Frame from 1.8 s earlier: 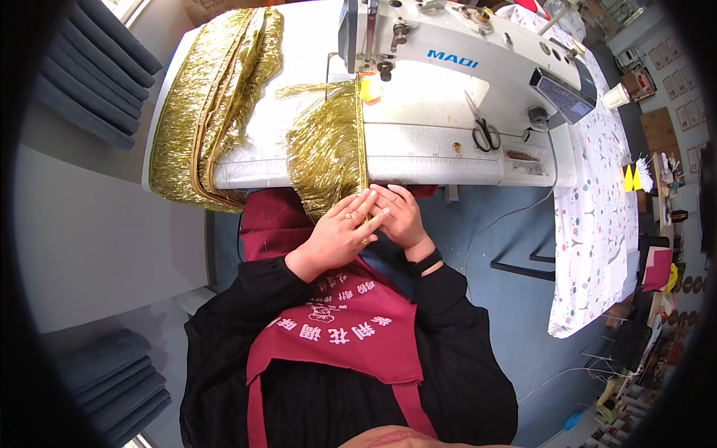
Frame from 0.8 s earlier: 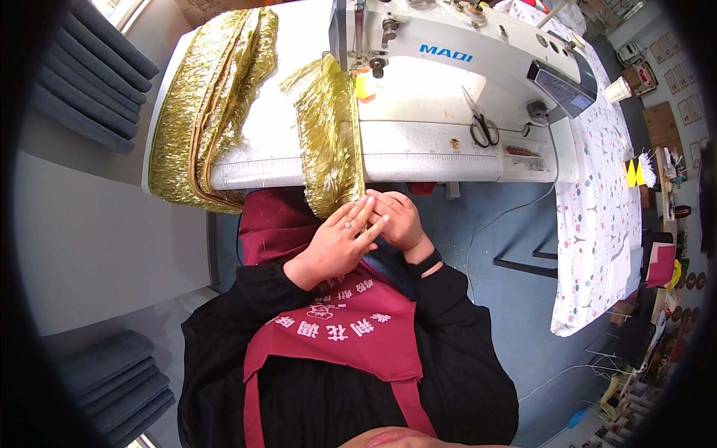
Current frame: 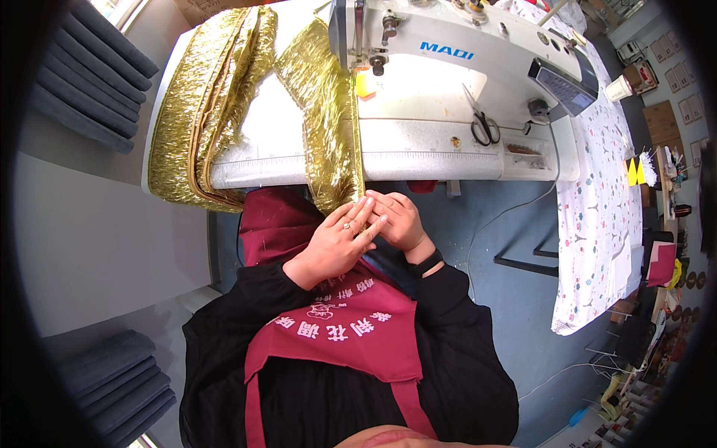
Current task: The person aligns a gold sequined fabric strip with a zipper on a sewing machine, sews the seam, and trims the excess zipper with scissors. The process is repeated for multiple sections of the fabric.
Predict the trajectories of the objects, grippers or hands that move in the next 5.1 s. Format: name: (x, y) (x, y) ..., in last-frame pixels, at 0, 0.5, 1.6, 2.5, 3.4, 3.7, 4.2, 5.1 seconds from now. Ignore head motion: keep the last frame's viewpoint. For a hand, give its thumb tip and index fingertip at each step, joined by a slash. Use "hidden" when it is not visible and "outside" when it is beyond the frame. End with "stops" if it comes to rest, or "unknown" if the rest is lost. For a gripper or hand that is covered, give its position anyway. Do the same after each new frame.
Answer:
gold tinsel fringe strip: (332, 129) (333, 127) (331, 125) (329, 124) (332, 106) (321, 107) (306, 99) (314, 117)
narrow gold zipper tape: (358, 142) (360, 143) (360, 145) (360, 146) (373, 153) (366, 150) (359, 165) (357, 146)
left hand: (371, 245)/(383, 217) (372, 247)/(385, 219) (372, 250)/(386, 220) (377, 254)/(395, 227) (323, 1)/outside (299, 21)/(309, 15) (343, 162)/(369, 137) (364, 244)/(373, 221)
right hand: (372, 220)/(366, 206) (372, 221)/(365, 208) (373, 220)/(366, 210) (373, 217)/(367, 208) (369, 229)/(366, 221) (365, 227)/(357, 220) (359, 221)/(352, 213) (368, 225)/(366, 216)

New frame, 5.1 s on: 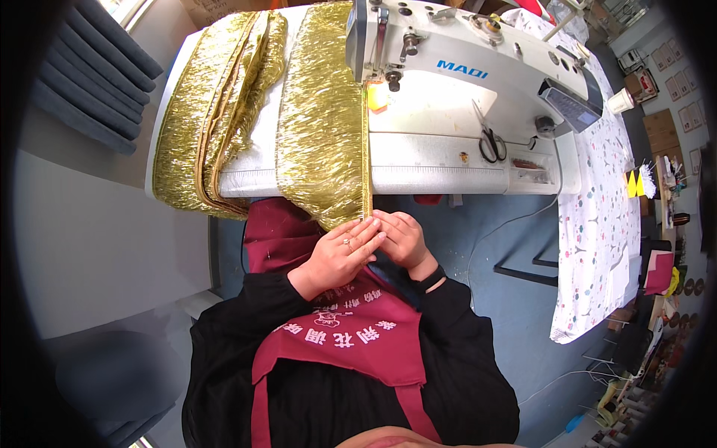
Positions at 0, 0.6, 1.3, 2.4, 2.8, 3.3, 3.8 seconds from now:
left hand: (372, 256)/(382, 234) (373, 249)/(381, 224) (375, 248)/(382, 222) stops
right hand: (376, 237)/(374, 229) (375, 228)/(373, 218) (376, 225)/(373, 217) (377, 224)/(375, 214) stops

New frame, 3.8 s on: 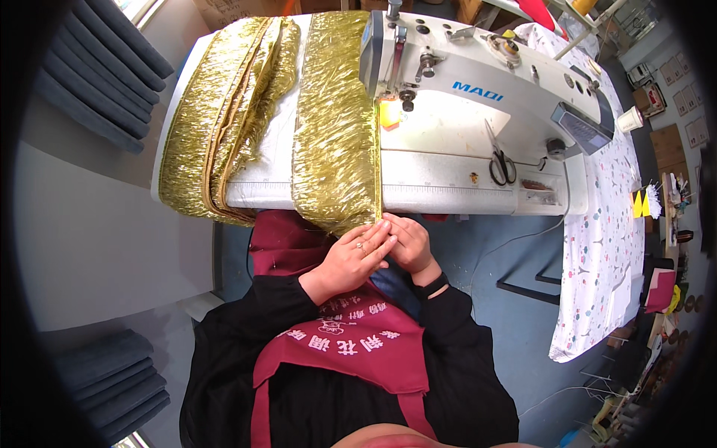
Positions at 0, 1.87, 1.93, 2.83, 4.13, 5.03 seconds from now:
narrow gold zipper tape: (379, 165) (380, 163) (380, 164) (379, 165) (381, 161) (381, 147)
left hand: (385, 264)/(394, 237) (386, 260)/(397, 233) (387, 260)/(397, 233) (382, 261)/(394, 233) (386, 245)/(398, 218) (389, 213)/(401, 186)
right hand: (384, 238)/(383, 228) (388, 234)/(387, 224) (389, 234)/(387, 223) (390, 234)/(388, 223) (388, 231)/(385, 221) (393, 201)/(390, 190)

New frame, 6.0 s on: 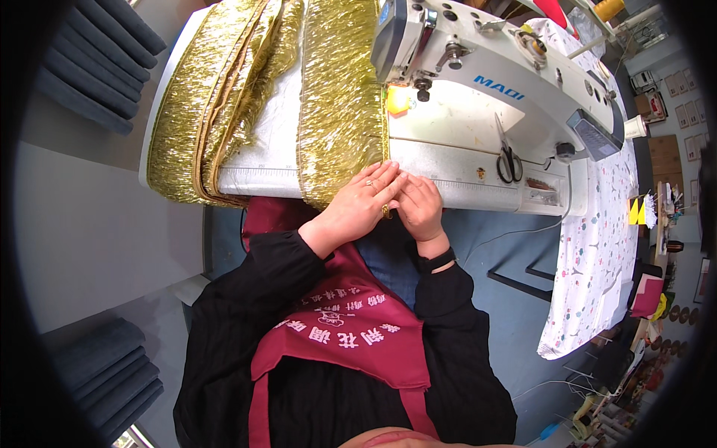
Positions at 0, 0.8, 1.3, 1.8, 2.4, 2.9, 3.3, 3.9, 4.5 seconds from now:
gold tinsel fringe strip: (341, 112) (340, 111) (342, 108) (340, 95) (343, 91) (361, 108) (363, 107) (363, 104) (338, 93)
narrow gold zipper tape: (385, 132) (386, 133) (385, 126) (382, 108) (376, 135) (375, 130) (376, 128) (375, 127) (375, 135)
left hand: (392, 203)/(404, 173) (392, 203)/(408, 173) (387, 193)/(411, 164) (381, 159)/(407, 130) (348, 159)/(368, 129) (363, 51)/(377, 39) (368, 52)/(384, 35) (364, 54)/(385, 33) (322, 188)/(306, 141)
right hand: (387, 199)/(391, 185) (388, 199)/(393, 185) (391, 186)/(394, 172) (392, 160)/(393, 157) (395, 165)/(391, 153) (397, 168)/(391, 157) (397, 170)/(392, 159) (396, 170)/(390, 158) (387, 179)/(380, 163)

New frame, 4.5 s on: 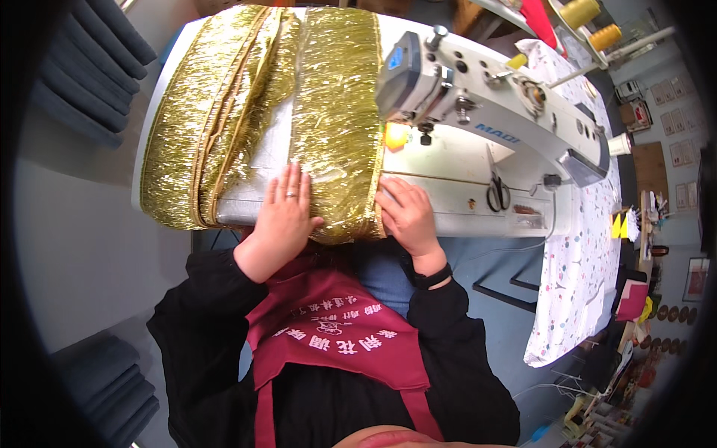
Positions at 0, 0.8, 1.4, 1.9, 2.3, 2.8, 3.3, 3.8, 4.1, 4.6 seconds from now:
gold tinsel fringe strip: (336, 125) (335, 152) (336, 160) stops
narrow gold zipper tape: (375, 174) (371, 199) (360, 192) (366, 230) (364, 205) stops
left hand: (318, 218)/(303, 171) (337, 247)/(341, 233) (321, 277)/(313, 280) (340, 273)/(362, 254) stops
right hand: (382, 210)/(376, 196) (399, 267)/(390, 254) (340, 244)/(350, 224) (341, 302)/(339, 282) (391, 241)/(402, 230) (395, 247)/(399, 239) (375, 239)/(383, 224) (375, 235)/(379, 228) (386, 228)/(388, 224) (385, 228)/(389, 226)

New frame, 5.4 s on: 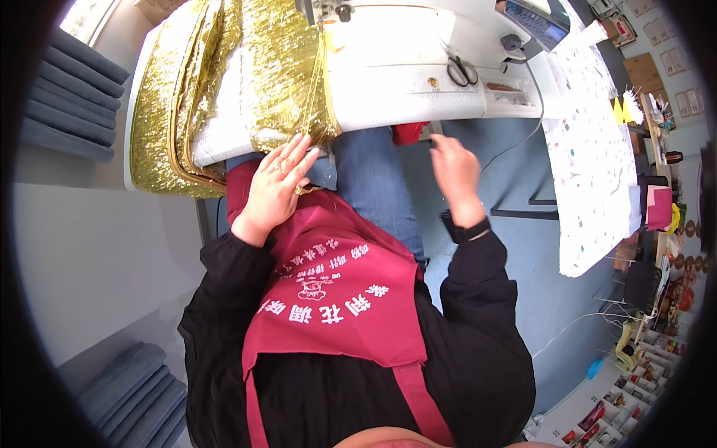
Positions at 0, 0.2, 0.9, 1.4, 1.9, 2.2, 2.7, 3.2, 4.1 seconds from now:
gold tinsel fringe strip: (286, 73) (286, 73) (286, 73) (285, 74) (284, 63) (282, 48) (279, 50) stops
narrow gold zipper tape: (310, 101) (309, 99) (314, 98) (330, 104) (321, 93) (312, 89) (303, 83) (311, 105) (322, 82)
left hand: (303, 179)/(317, 150) (301, 181)/(315, 150) (310, 183)/(323, 151) (335, 185)/(352, 154) (320, 179)/(335, 152) (318, 134)/(329, 123) (316, 134)/(302, 135) (343, 156)/(341, 146) (287, 114)/(306, 82)
right hand: (441, 158)/(441, 144) (353, 129)/(345, 104) (335, 137)/(326, 128) (348, 151)/(338, 138) (351, 146)/(340, 136) (333, 146)/(322, 137) (329, 106)/(337, 78) (351, 185)/(342, 182) (326, 129)/(315, 115)

